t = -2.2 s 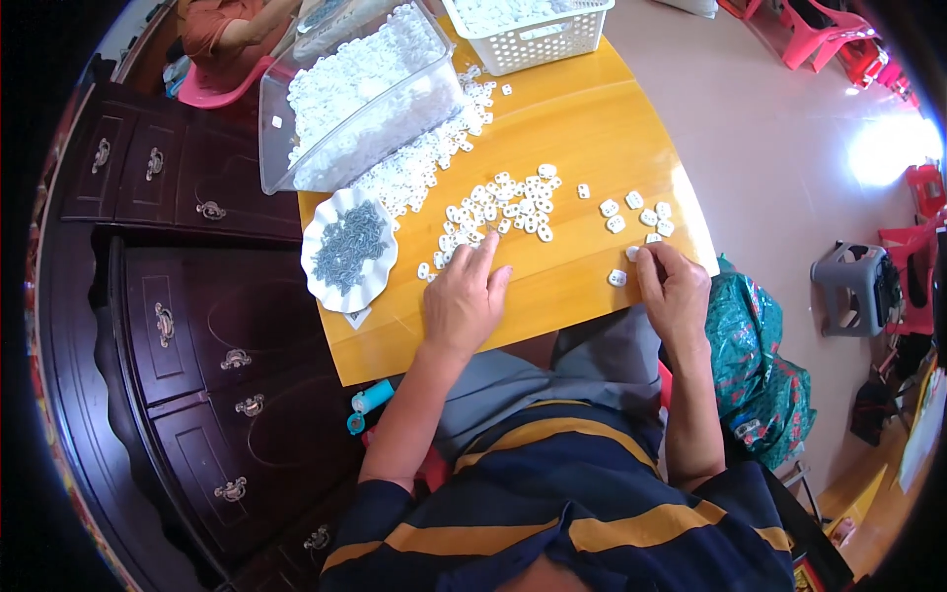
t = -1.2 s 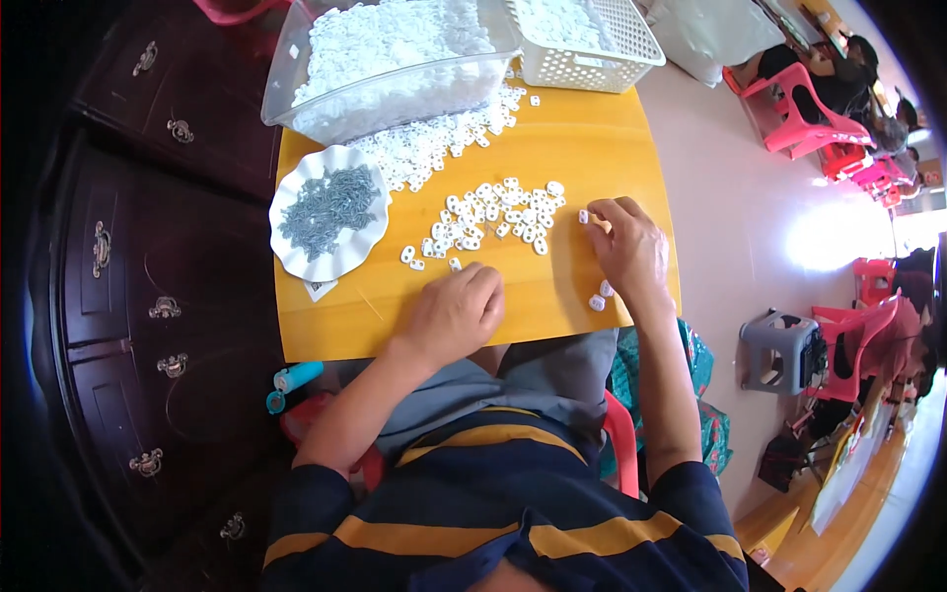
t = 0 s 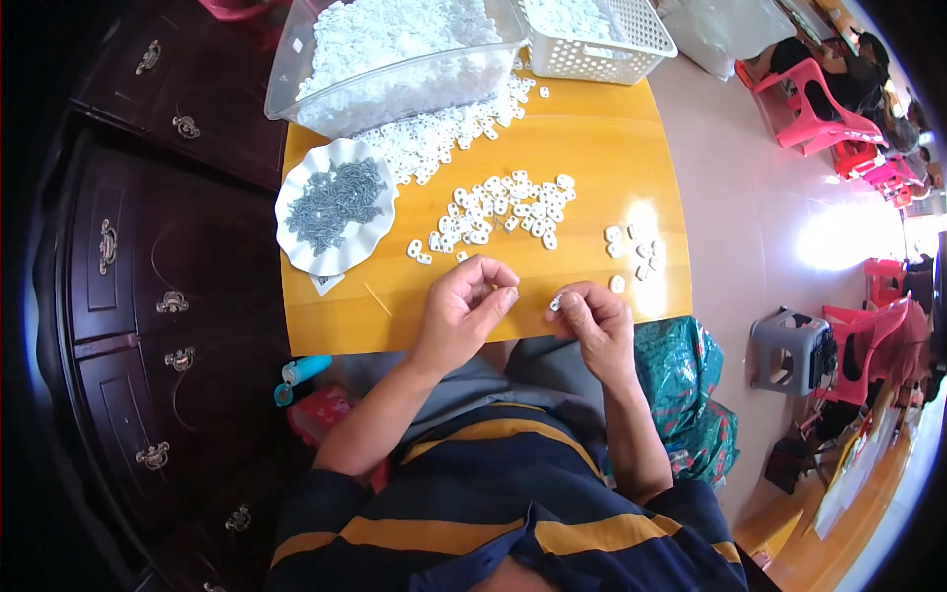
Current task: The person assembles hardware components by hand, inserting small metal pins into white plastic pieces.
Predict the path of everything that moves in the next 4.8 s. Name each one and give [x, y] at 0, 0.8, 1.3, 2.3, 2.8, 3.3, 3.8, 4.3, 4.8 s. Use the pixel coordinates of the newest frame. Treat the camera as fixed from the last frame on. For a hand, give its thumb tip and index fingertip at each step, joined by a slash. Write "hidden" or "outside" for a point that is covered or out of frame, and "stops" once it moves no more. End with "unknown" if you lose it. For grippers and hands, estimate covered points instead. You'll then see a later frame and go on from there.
small white plastic insert: [556, 303] [552, 306] [548, 307] [566, 298] [576, 292] [573, 292] [583, 290] [571, 296] [569, 298]
white oval plastic shell: [549, 240] [549, 240] [549, 240] [549, 240] [536, 259] [533, 260] [554, 296] [549, 293] [543, 289]
left hand: [512, 294]/[511, 287] [538, 298]/[538, 293] [537, 300]/[537, 292] [535, 274]/[540, 250] [537, 270]/[539, 250] [532, 269]/[530, 253] [548, 298]/[548, 288] [546, 282]/[543, 275] [543, 294]/[545, 283]
right hand: [570, 288]/[558, 300] [560, 300]/[552, 309] [556, 301]/[551, 311] [572, 292]/[565, 303] [584, 286]/[574, 298] [581, 288]/[572, 298] [592, 286]/[575, 296] [583, 290]/[560, 293] [581, 291]/[559, 299]

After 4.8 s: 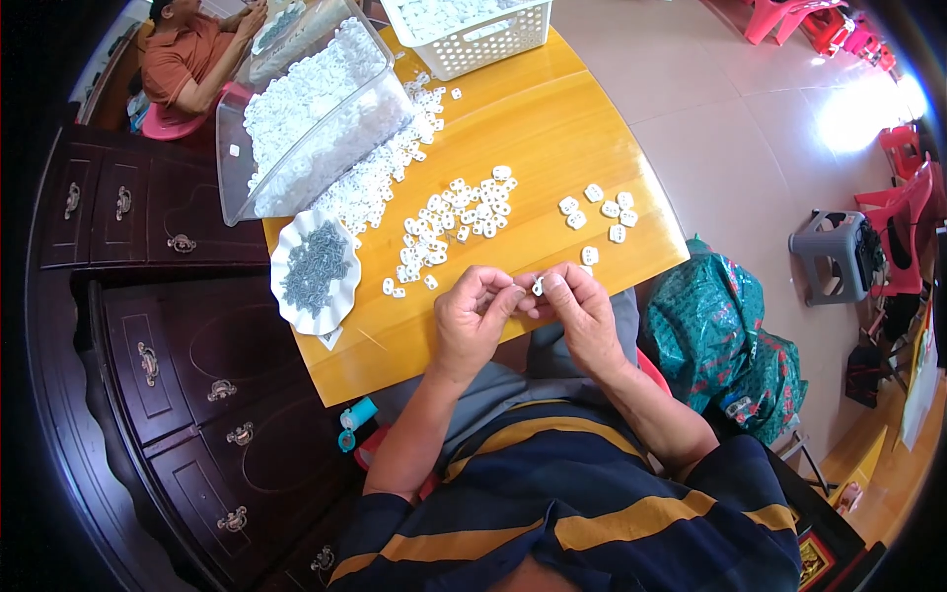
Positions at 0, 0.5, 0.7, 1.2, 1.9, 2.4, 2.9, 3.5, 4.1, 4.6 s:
small white plastic insert: [539, 287] [536, 287] [529, 294] [528, 296] [528, 297] [528, 297] [534, 299] [530, 299] [530, 299] [594, 241]
white oval plastic shell: [513, 285] [506, 283] [503, 280] [511, 282] [525, 287] [524, 288] [531, 292] [530, 297] [530, 299] [594, 241]
left hand: [517, 289]/[516, 278] [501, 285]/[508, 267] [496, 280]/[499, 258] [503, 284]/[505, 262] [523, 294]/[520, 281] [532, 301]/[525, 279] [539, 304]/[533, 276] [540, 304]/[534, 280] [541, 306]/[533, 282] [476, 275]/[464, 243]
right hand: [551, 275]/[533, 290] [546, 278]/[532, 289] [538, 285]/[532, 295] [537, 287]/[534, 296] [538, 286]/[535, 298] [541, 287]/[533, 300] [543, 283]/[526, 305] [543, 287]/[527, 306] [544, 287]/[526, 304] [604, 240]/[603, 239]

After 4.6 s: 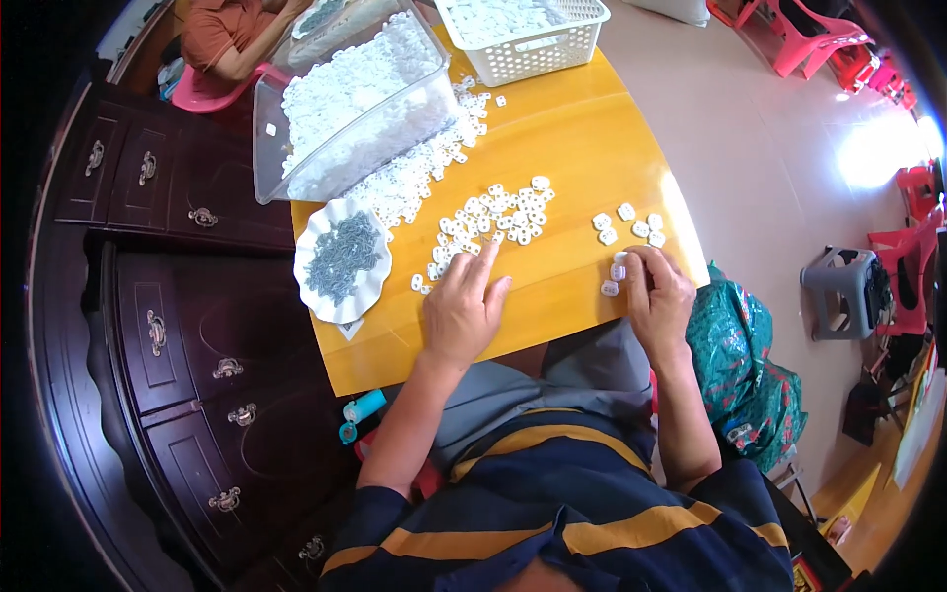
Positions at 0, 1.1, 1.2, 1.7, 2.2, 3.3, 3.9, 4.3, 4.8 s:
small white plastic insert: [536, 229] [536, 229] [535, 232] [526, 240] hidden [540, 317] stops
left hand: [503, 280]/[495, 248] [518, 336]/[512, 309] [523, 352]/[515, 324] [518, 358]/[519, 350] [507, 344]/[505, 338] [524, 318]/[522, 315] stops
right hand: [631, 257]/[629, 257] [560, 246]/[553, 232] [553, 247]/[545, 233] [537, 248]/[535, 235] [538, 243]/[546, 236] [545, 315]/[543, 310] stops

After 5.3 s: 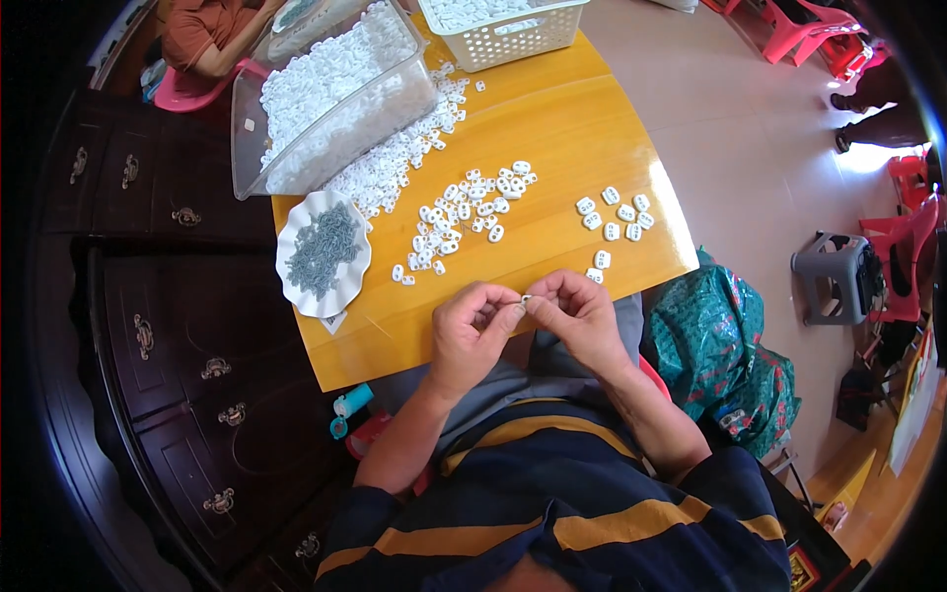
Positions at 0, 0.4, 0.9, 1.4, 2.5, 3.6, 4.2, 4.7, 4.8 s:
small white plastic insert: [525, 302] [551, 277] [552, 276] [555, 273] [553, 275] stops
white oval plastic shell: [496, 232] [496, 232] [508, 257] [518, 270] [503, 272] [510, 277] [514, 278] [543, 292] [541, 293]
small metal pin: [516, 302] [542, 277] stops
left hand: [517, 306]/[513, 299] [497, 253]/[491, 230] [507, 260]/[503, 258] [519, 278]/[521, 258] [502, 272]/[506, 266] [514, 283]/[519, 263] [513, 284]/[511, 273] [540, 296]/[533, 289] [538, 295]/[531, 287]
right hand: [530, 302]/[531, 296] [557, 277]/[558, 272] stops

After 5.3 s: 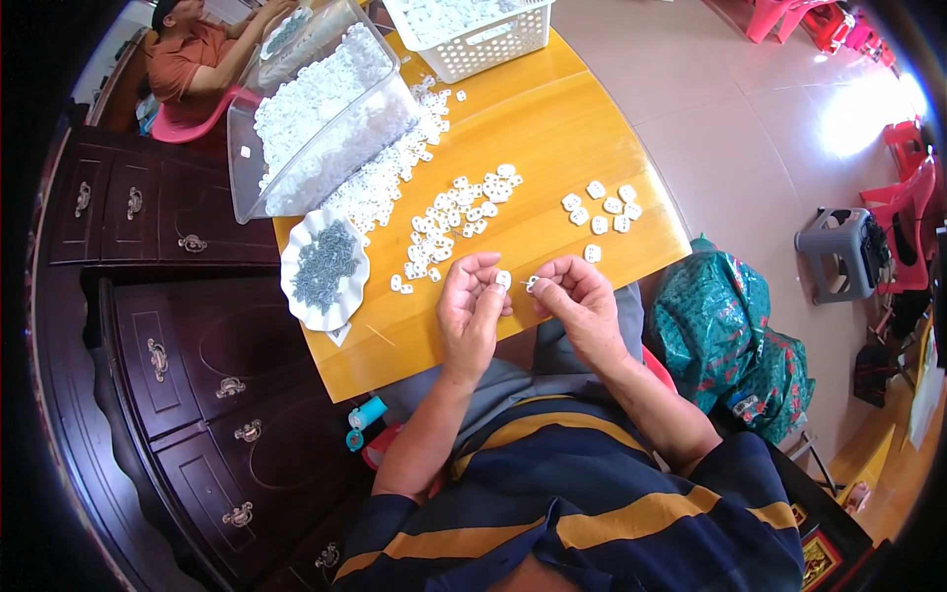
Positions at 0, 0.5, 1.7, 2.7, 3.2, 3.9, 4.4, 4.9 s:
small white plastic insert: [533, 283] [530, 286] [529, 289] [525, 293] [559, 267] [599, 237] hidden hidden
white oval plastic shell: [503, 280] [511, 283] [528, 287] [525, 293] [559, 267] [599, 237] hidden hidden
left hand: [499, 282]/[494, 257] [506, 286]/[502, 264] [537, 301]/[532, 267] [533, 301]/[529, 279] [477, 282]/[462, 246] [482, 283]/[469, 253] [491, 349]/[485, 326] [490, 354]/[489, 347]
right hand: [538, 283]/[538, 279] [533, 285]/[535, 284] [543, 279]/[532, 285] [539, 281]/[529, 297] [592, 240]/[587, 252] [611, 233]/[616, 236] [528, 229]/[524, 219] [493, 240]/[490, 232]

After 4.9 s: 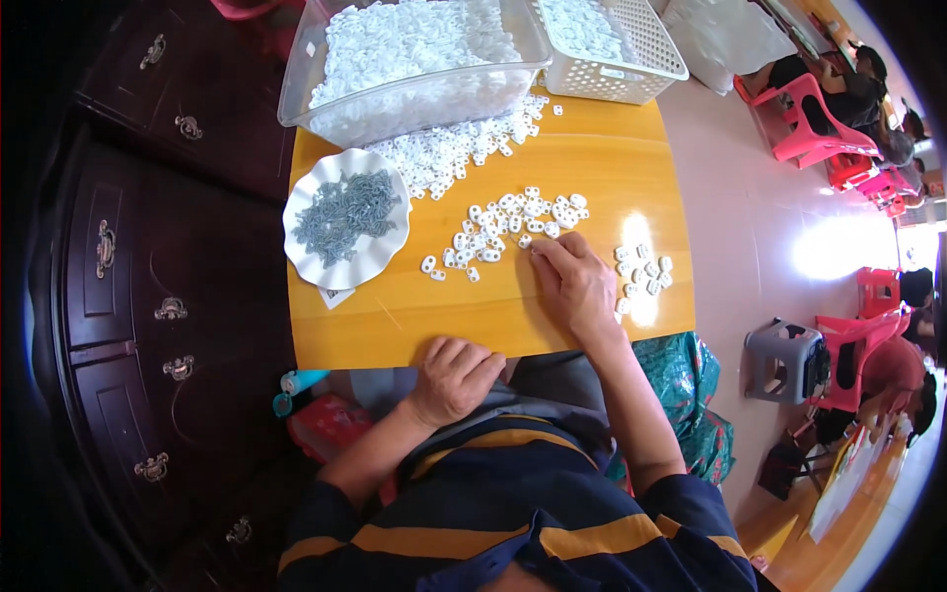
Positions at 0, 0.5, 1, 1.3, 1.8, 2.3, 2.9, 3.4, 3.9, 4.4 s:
small white plastic insert: hidden hidden [513, 319] [527, 314] [524, 312] [546, 324] [541, 323] [541, 325] [553, 317] [551, 319]
left hand: [495, 365]/[499, 359] [510, 340]/[509, 336] [493, 320]/[496, 316] [503, 309]/[504, 298] [502, 305]/[500, 287] [532, 320]/[530, 296] [530, 319]/[528, 294] [533, 322]/[540, 298] [475, 267]/[478, 248] [487, 270]/[488, 257]
right hand: [538, 258]/[538, 249] [552, 303]/[550, 307] [525, 317]/[522, 315] [533, 316]/[530, 312] [530, 318]/[530, 314] [553, 324]/[549, 321] [547, 324]/[546, 320] [545, 326]/[545, 324] [560, 317]/[555, 315] [560, 317]/[553, 315]

